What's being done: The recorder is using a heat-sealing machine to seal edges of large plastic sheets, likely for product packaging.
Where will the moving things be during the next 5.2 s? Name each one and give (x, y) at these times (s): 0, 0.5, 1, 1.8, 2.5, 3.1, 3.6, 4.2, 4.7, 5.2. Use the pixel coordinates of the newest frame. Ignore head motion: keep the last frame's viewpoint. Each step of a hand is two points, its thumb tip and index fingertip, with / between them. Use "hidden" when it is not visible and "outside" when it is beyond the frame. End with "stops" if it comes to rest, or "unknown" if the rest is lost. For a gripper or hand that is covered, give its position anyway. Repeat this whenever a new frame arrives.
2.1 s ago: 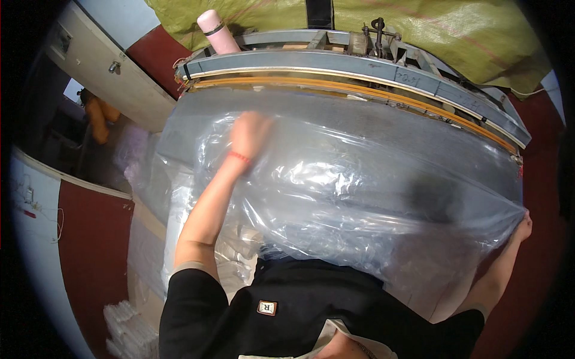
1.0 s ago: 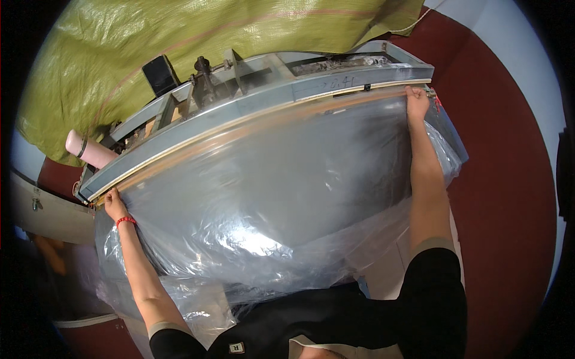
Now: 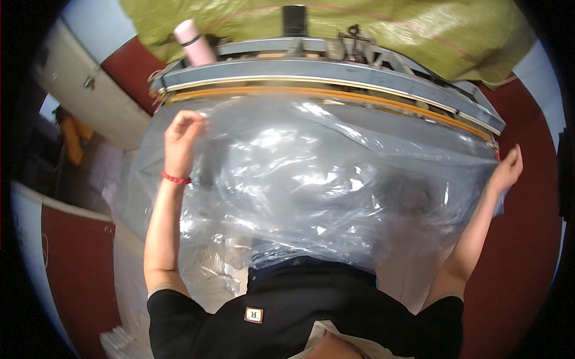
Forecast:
large clear plastic sheet: (319, 184) (288, 211) (286, 217) (331, 193) (361, 188) (381, 190) (331, 189) (319, 190) (317, 189) (340, 177)
left hand: (197, 125)/(198, 124) (197, 194)/(201, 190) (116, 184)/(117, 176) (167, 134)/(170, 115) (434, 241)/(441, 237) (268, 129)/(280, 109) (163, 156)/(182, 148) (201, 162)/(197, 150) (214, 122)/(207, 117) (176, 107)/(178, 112)
right hand: (507, 146)/(509, 140) (301, 124)/(305, 125) (508, 182)/(509, 186) (494, 181)/(496, 185) (495, 180)/(497, 184) (495, 179)/(498, 185) (495, 180)/(498, 183) (496, 178)/(498, 182) (500, 179)/(500, 184) (506, 156)/(504, 154)

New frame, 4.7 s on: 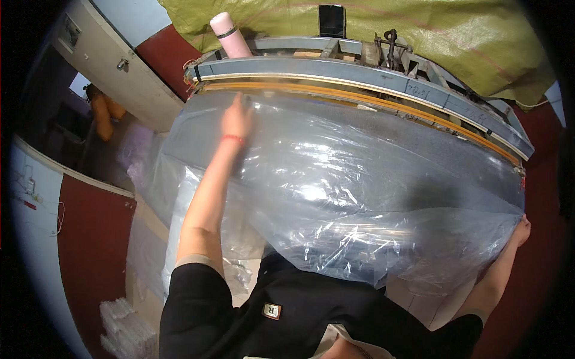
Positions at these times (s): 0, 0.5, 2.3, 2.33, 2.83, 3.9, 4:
large clear plastic sheet: (346, 193) (371, 185) (324, 208) (316, 208) (281, 216) (323, 184) (326, 187)
left hand: (252, 110)/(246, 104) (215, 90)/(217, 96) (268, 122)/(264, 123) (269, 124)/(264, 124) (275, 134)/(261, 138) (202, 120)/(192, 110) (203, 116)/(194, 108)
right hand: (525, 215)/(525, 220) (535, 192)/(534, 190) (392, 135)/(395, 107) (345, 142)/(344, 108) (284, 140)/(279, 139) (523, 209)/(523, 213) (524, 214)/(525, 217)

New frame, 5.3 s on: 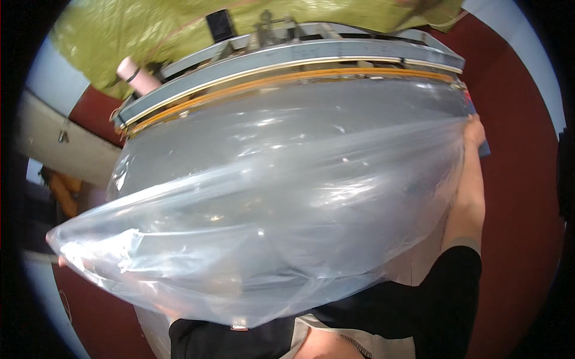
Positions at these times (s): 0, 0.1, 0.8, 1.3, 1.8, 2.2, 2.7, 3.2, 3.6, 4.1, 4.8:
large clear plastic sheet: (279, 211) (273, 211) (270, 177) (272, 181) (282, 170) (297, 152) (288, 153) (239, 168) (267, 187) (277, 187) (274, 190)
left hand: (105, 213)/(113, 201) (79, 213)/(84, 203) (170, 164)/(162, 151) (176, 134)/(168, 139) (153, 125)/(151, 126) (142, 125)/(144, 130) (141, 126)/(144, 126) (118, 157)/(116, 158) (194, 188)/(184, 163) (170, 143)/(161, 135) (160, 185)/(166, 192)
right hand: (471, 115)/(473, 118) (471, 115)/(473, 118) (471, 115)/(474, 119) (490, 122)/(486, 123) (486, 104)/(485, 101) (441, 76)/(441, 79) (457, 80)/(456, 80) (281, 88)/(286, 84) (419, 101)/(424, 104) (456, 117)/(461, 123) (458, 118)/(463, 123)

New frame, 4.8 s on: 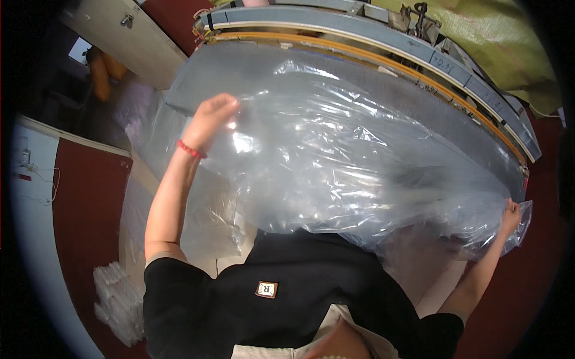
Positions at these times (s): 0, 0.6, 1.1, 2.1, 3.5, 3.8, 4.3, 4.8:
large clear plastic sheet: (346, 166) (362, 159) (372, 163) (383, 143) (343, 175) (368, 173) (340, 141) (385, 160)
left hand: (238, 103)/(240, 113) (282, 61)/(281, 62) (293, 63)/(289, 60) (250, 34)/(248, 37) (315, 114)/(317, 97) (233, 161)/(237, 162) (218, 78)/(206, 65) (231, 37)/(232, 38)
right hand: (511, 198)/(512, 205) (511, 202)/(511, 208) (513, 205)/(511, 210) (514, 147)/(514, 150) (360, 70)/(358, 71) (502, 115)/(496, 113) (524, 190)/(524, 191) (517, 199)/(517, 199)

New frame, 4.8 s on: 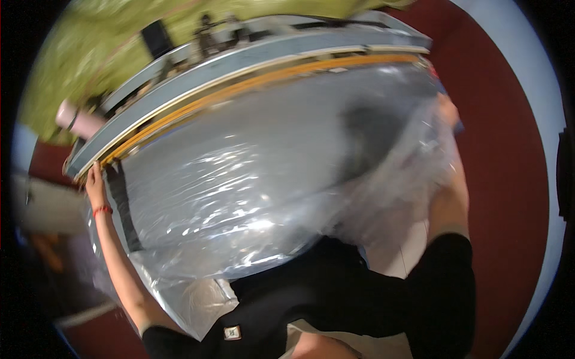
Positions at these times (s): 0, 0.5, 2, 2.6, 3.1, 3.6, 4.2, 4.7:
large clear plastic sheet: (279, 184) (299, 183) (249, 197) (259, 203) (270, 206) (247, 186) (237, 189) (280, 165)
left hand: (99, 169)/(102, 167) (394, 280)/(415, 259) (131, 226)/(117, 211) (161, 183)/(157, 176) (161, 169)/(149, 157) (137, 146)/(138, 148) (122, 147)/(126, 151) (112, 157)/(115, 151)
right hand: (440, 97)/(441, 96) (444, 99)/(445, 103) (445, 97)/(446, 99) (449, 98)/(448, 100) (481, 108)/(477, 104) (483, 88)/(482, 84) (410, 63)/(410, 62) (423, 65)/(423, 66)

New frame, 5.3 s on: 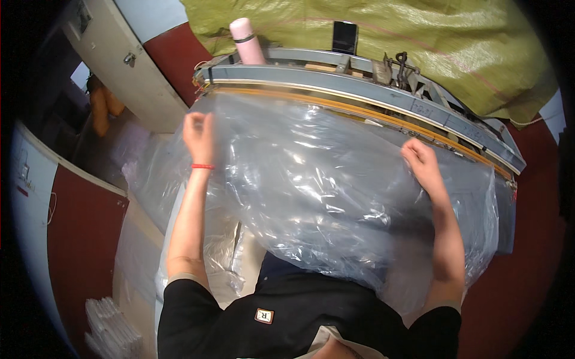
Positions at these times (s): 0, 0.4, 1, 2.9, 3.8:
large clear plastic sheet: (328, 193) (337, 207) (352, 215) (372, 190) (344, 202)
left hand: (213, 118)/(208, 118) (268, 188)/(263, 156) (280, 182)/(279, 152) (225, 93)/(224, 95) (255, 120)/(249, 106)
right hand: (407, 153)/(413, 151) (492, 212)/(494, 218) (501, 223)/(503, 229) (506, 171)/(504, 175) (486, 271)/(493, 268)

